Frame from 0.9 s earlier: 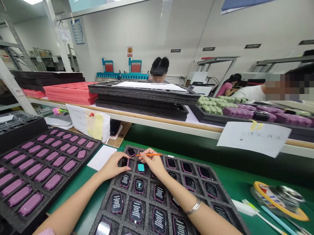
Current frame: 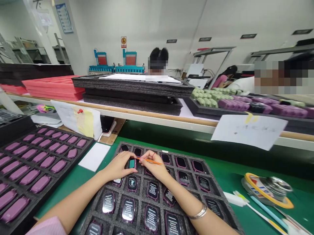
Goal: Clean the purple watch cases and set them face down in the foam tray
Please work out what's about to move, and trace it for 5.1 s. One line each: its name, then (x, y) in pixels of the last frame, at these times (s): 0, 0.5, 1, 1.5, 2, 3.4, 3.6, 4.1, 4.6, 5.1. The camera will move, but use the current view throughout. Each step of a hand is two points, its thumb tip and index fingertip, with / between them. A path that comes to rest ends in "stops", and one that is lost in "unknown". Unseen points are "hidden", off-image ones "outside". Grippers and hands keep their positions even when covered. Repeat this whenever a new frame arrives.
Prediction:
orange stick tool: (150, 161) (152, 162) (151, 163) (171, 164) (170, 169) (180, 164) (178, 162) (174, 160) (174, 159) (209, 165)
purple watch case: hidden hidden hidden hidden hidden (165, 171) (161, 171) (159, 169) (157, 166) (168, 170)
left hand: (137, 170)/(137, 160) (136, 172)/(138, 156) (136, 171)/(137, 158) (155, 179)/(155, 172) (153, 175)/(153, 170) (169, 180)/(170, 174) (166, 176)/(168, 171) (166, 175)/(164, 165) (163, 172)/(160, 159) (180, 179)/(176, 168)
right hand: (139, 157)/(138, 155) (139, 159)/(138, 159) (138, 159)/(137, 158) (159, 157)/(157, 155) (156, 162)/(155, 163) (169, 159)/(167, 161) (168, 158)/(165, 158) (166, 158)/(163, 157) (167, 159)/(164, 157) (189, 156)/(186, 154)

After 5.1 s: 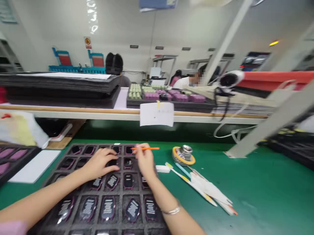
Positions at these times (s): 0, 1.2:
left hand: (120, 167)/(121, 159) (132, 170)/(132, 158)
right hand: (131, 145)/(131, 144) (133, 151)/(133, 155)

